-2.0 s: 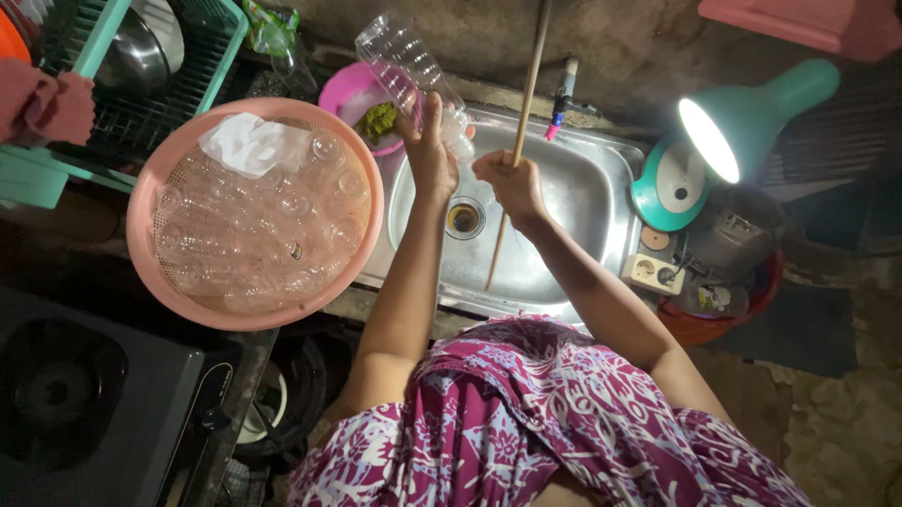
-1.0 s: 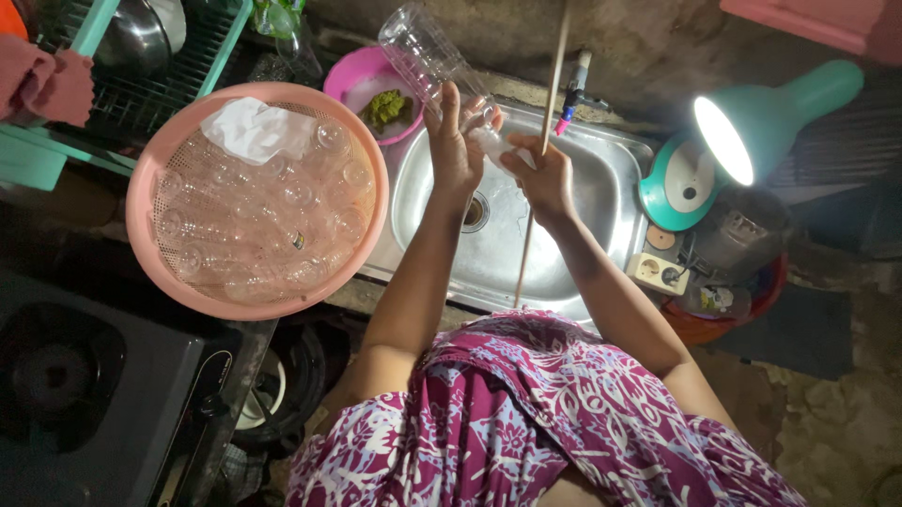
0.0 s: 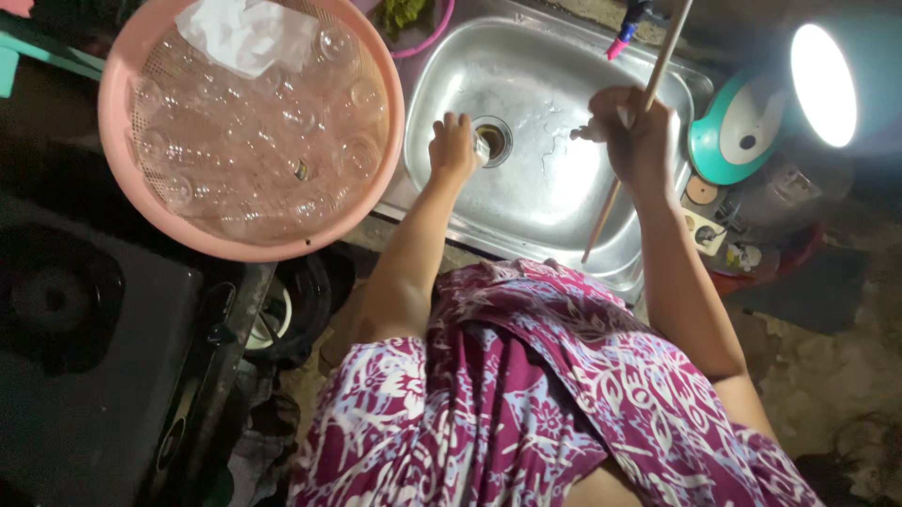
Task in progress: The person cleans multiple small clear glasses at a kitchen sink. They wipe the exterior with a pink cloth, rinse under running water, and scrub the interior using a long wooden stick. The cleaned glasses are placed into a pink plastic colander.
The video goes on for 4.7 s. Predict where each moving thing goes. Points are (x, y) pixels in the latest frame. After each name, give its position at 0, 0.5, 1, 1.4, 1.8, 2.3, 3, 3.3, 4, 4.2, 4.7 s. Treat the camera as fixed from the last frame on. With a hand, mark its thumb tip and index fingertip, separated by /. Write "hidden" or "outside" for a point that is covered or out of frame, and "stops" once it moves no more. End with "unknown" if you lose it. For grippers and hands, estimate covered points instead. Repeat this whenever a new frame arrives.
clear plastic bottle: (468, 145) (459, 141) (451, 144) (427, 149) (427, 149) (427, 149) (427, 149) (427, 149) (427, 149) hidden hidden
clear plastic bottle: hidden hidden hidden hidden hidden hidden (328, 91) (303, 40) (437, 61) (452, 43) (464, 50)
long wooden stick: (638, 124) (615, 124) (605, 115) (595, 108) (581, 127) (588, 129) (526, 87) (565, 83) (605, 74) (590, 73) (601, 87)
small white tissue wad: (589, 131) (568, 139) (560, 138) (564, 137) (542, 135) (548, 141) (480, 91) (518, 100) (542, 106) (543, 99) (539, 89)
white tissue sheet: (247, 34) (247, 34) (247, 34) (247, 34) (222, 35) (285, 39) (196, 0) stops
left hand: (474, 155)/(465, 119) (468, 158)/(471, 137) (472, 166)/(466, 134) (485, 155)/(476, 123) (339, 42)/(301, 7) (278, 27)/(275, 23) (330, 85)/(327, 47) (303, 33)/outside (366, 22)/(380, 14) (430, 33)/(436, 32) (438, 23)/(450, 51)
right hand: (594, 102)/(595, 101) (575, 124)/(573, 119) (568, 129)/(565, 117) (568, 146)/(566, 119) (557, 132)/(557, 121) (562, 136)/(561, 124) (493, 99)/(491, 86) (530, 106)/(530, 92) (551, 108)/(556, 96) (542, 104)/(557, 91) (541, 97)/(559, 92)

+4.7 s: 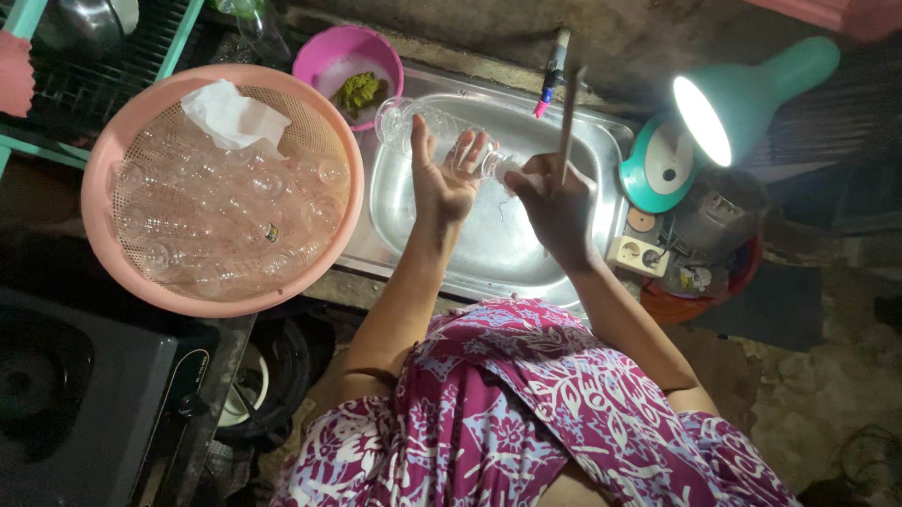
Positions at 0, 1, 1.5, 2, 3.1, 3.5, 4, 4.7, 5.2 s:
clear plastic bottle: (440, 139) (451, 130) (434, 122) (432, 119) (467, 128) (465, 123) (482, 125) (487, 119) (491, 120)
long wooden stick: (561, 166) (569, 169) (568, 169) (675, 249) (555, 222) (590, 245) (554, 231) (571, 228) (562, 230)
small white tissue wad: (507, 170) (505, 167) (468, 145) (460, 139) (440, 118) (437, 112) (457, 97) (451, 95) (459, 95)
left hand: (416, 122)/(427, 139) (437, 111)/(445, 114) (410, 105)/(425, 111) (409, 107)/(424, 96) (469, 133)/(462, 113) (474, 133)/(452, 107) (483, 141)/(476, 109) (487, 133)/(478, 104) (470, 139)/(452, 97)
right hand: (510, 177)/(525, 171) (518, 173)/(538, 163) (570, 201)/(564, 157) (604, 223)/(597, 202) (549, 222)/(539, 205) (555, 226)/(551, 210) (555, 230)/(547, 214) (558, 224)/(551, 209) (549, 227)/(543, 212)

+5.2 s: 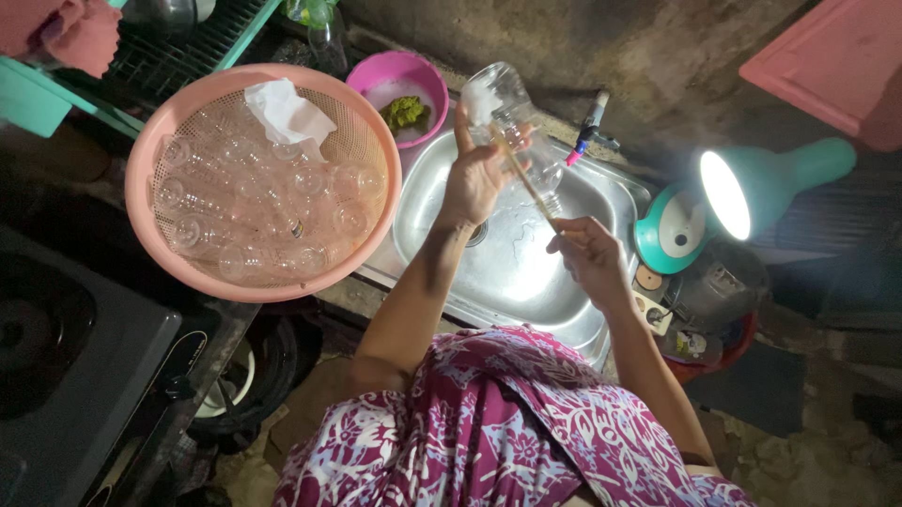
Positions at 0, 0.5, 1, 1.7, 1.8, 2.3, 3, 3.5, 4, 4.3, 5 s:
clear plastic bottle: (512, 130) (508, 137) (506, 143) (514, 139) (506, 146) (497, 137) (493, 134) (467, 120) (484, 128) (482, 130) (500, 122)
long wooden stick: (571, 244) (559, 250) (565, 253) (565, 251) (564, 253) (554, 254) (589, 266) (621, 289) (590, 277) (584, 280) (563, 277)
small white tissue wad: (482, 103) (477, 107) (477, 116) (485, 111) (481, 116) (487, 107) (472, 104) (471, 141) (465, 101) (467, 143) (489, 120)
left hand: (491, 145)/(475, 104) (498, 138)/(497, 114) (491, 135)/(494, 125) (483, 136)/(496, 120) (488, 133)/(499, 121) (497, 131)/(509, 119) (490, 122)/(489, 110) (442, 98)/(468, 104) (464, 112)/(469, 114) (461, 114)/(479, 114) (468, 110)/(499, 100)
right hand: (559, 240)/(554, 224) (560, 249)/(553, 234) (553, 246)/(549, 232) (559, 247)/(554, 233) (552, 246)/(548, 233) (560, 262)/(555, 248) (558, 236)/(552, 218) (586, 259)/(574, 244) (553, 240)/(550, 223) (555, 252)/(547, 236) (563, 261)/(551, 252)

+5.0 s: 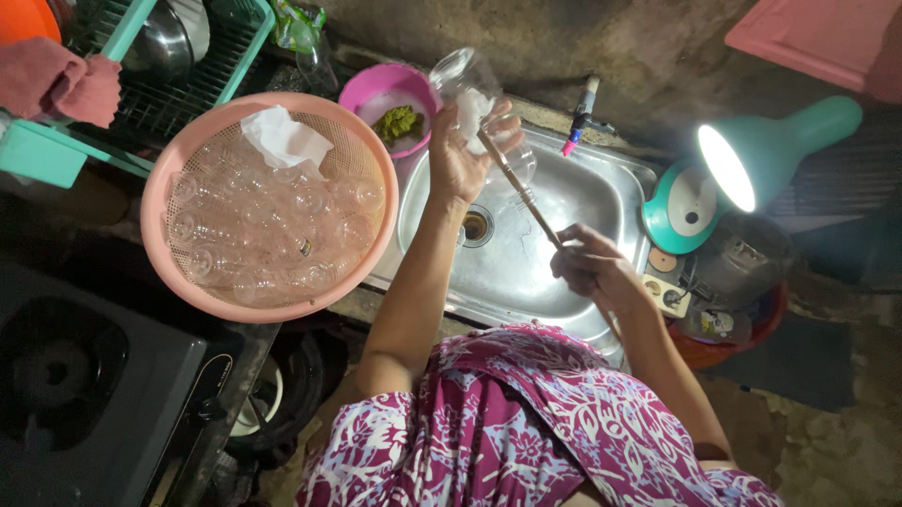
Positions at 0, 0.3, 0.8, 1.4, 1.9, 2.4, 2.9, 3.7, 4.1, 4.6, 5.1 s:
clear plastic bottle: (483, 115) (483, 117) (459, 94) (386, 79) (338, 123) (362, 129) (330, 124) (341, 139) (337, 146) stops
long wooden stick: (571, 263) (593, 263) (546, 224) (496, 194) (473, 217) (458, 230) (476, 227) (480, 221) (486, 241) (485, 231) (501, 241)
small white tissue wad: (474, 115) (467, 121) (428, 61) (340, 44) (287, 111) (330, 99) (299, 115) (314, 130) (315, 151) (323, 143) (362, 174)
left hand: (448, 109)/(481, 94) (452, 104)/(477, 93) (441, 77)/(448, 69) (369, 62)/(371, 60) (311, 122)/(292, 106) (335, 134)/(307, 114) (311, 135)/(280, 105) (317, 134)/(294, 124) (308, 141)/(302, 128) (320, 136)/(303, 137) (309, 130)/(311, 124)
right hand: (569, 247)/(556, 239) (569, 242)/(555, 217) (528, 198)/(515, 186) (465, 168)/(462, 163) (440, 202)/(435, 201) (449, 216)/(456, 216) (459, 222)/(455, 219) (453, 210)/(453, 209) (459, 232)/(455, 228) (461, 220)/(453, 209) (488, 239)/(478, 237)

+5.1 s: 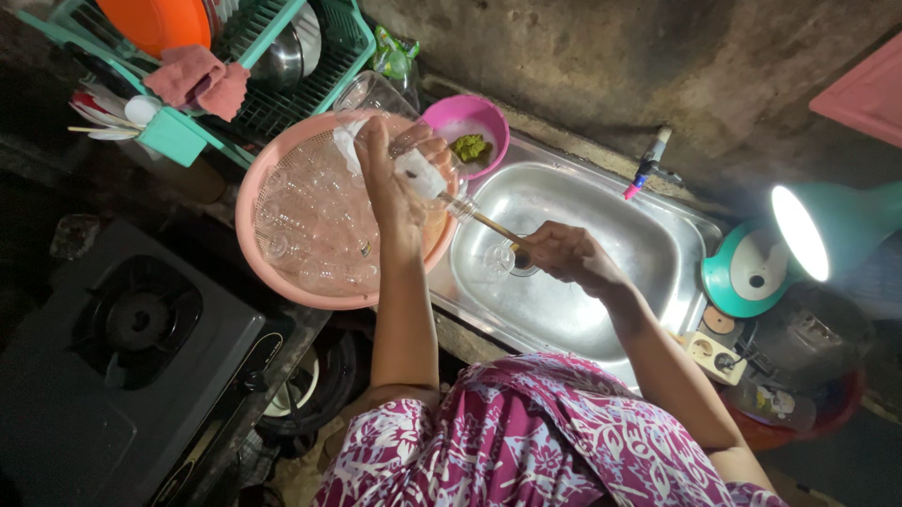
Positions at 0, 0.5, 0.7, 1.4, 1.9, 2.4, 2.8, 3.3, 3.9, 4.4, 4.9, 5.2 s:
clear plastic bottle: (399, 141) (408, 142) (414, 130) (461, 99) (517, 111) (515, 101) (529, 104) (529, 98) (537, 96) (523, 86) (458, 176) (463, 180)
long wooden stick: (547, 256) (554, 273) (561, 250) (613, 235) (598, 179) (608, 197) (577, 209) (573, 209) (560, 218) (547, 215) (514, 270) (514, 277)
small white tissue wad: (420, 175) (436, 182) (450, 176) (498, 141) (545, 151) (545, 137) (551, 144) (547, 149) (549, 155) (544, 152) (488, 226) (491, 237)
left hand: (379, 127)/(380, 122) (382, 125)/(381, 119) (401, 117)/(389, 104) (465, 85)/(425, 63) (497, 98)/(488, 95) (490, 79)/(490, 73) (517, 79)/(507, 76) (523, 65)/(508, 73) (546, 76)/(515, 60) (536, 86)/(483, 48) (464, 213)/(435, 137) (478, 219)/(462, 150)
right hand: (534, 253)/(524, 250) (537, 263)/(531, 256) (548, 250)/(547, 243) (601, 236)/(599, 230) (556, 163)/(568, 163) (574, 185)/(579, 176) (547, 194)/(564, 142) (556, 188)/(554, 160) (535, 195)/(549, 157) (521, 197)/(556, 145) (498, 258)/(488, 208) (509, 267)/(496, 215)

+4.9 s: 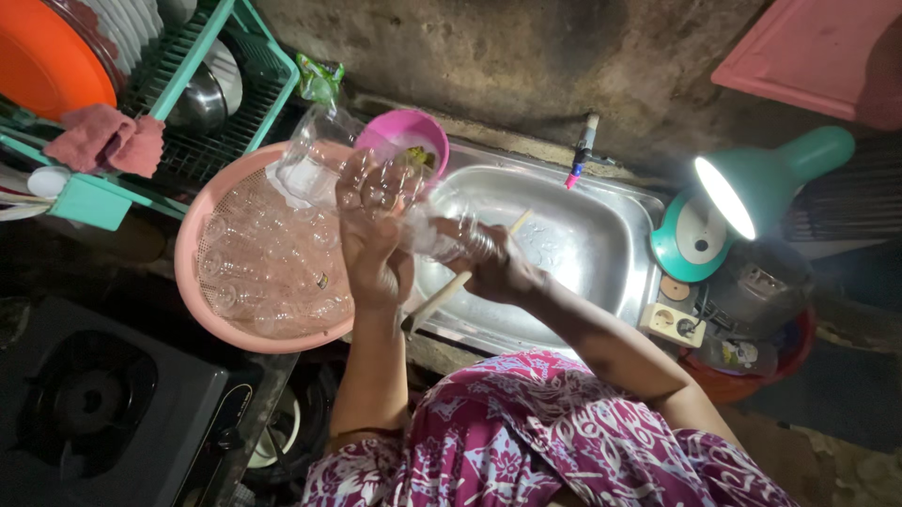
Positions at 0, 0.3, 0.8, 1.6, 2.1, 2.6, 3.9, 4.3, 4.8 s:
clear plastic bottle: (388, 186) (397, 190) (405, 191) (405, 189) (398, 182) (415, 193) (380, 194) (412, 201) (479, 185)
long wooden stick: (469, 272) (473, 278) (501, 293) (521, 294) (529, 287) (524, 282) (526, 280) (537, 233) (534, 183)
small white tissue wad: (427, 232) (434, 243) (440, 250) (456, 246) (453, 238) (460, 242) (479, 243) (516, 239) (518, 186)
left hand: (398, 223)/(360, 150) (416, 227)/(394, 158) (403, 220)/(385, 157) (396, 205)/(404, 159) (393, 200)/(397, 149) (404, 197)/(416, 169) (358, 194)/(388, 183) (388, 191)/(417, 180) (467, 208)/(453, 207)
right hand: (453, 262)/(432, 213) (467, 269)/(444, 219) (471, 285)/(467, 259) (472, 277)/(475, 261) (479, 283)/(486, 250) (483, 271)/(481, 259) (496, 258)/(498, 239) (494, 247)/(506, 211) (502, 198)/(515, 167)

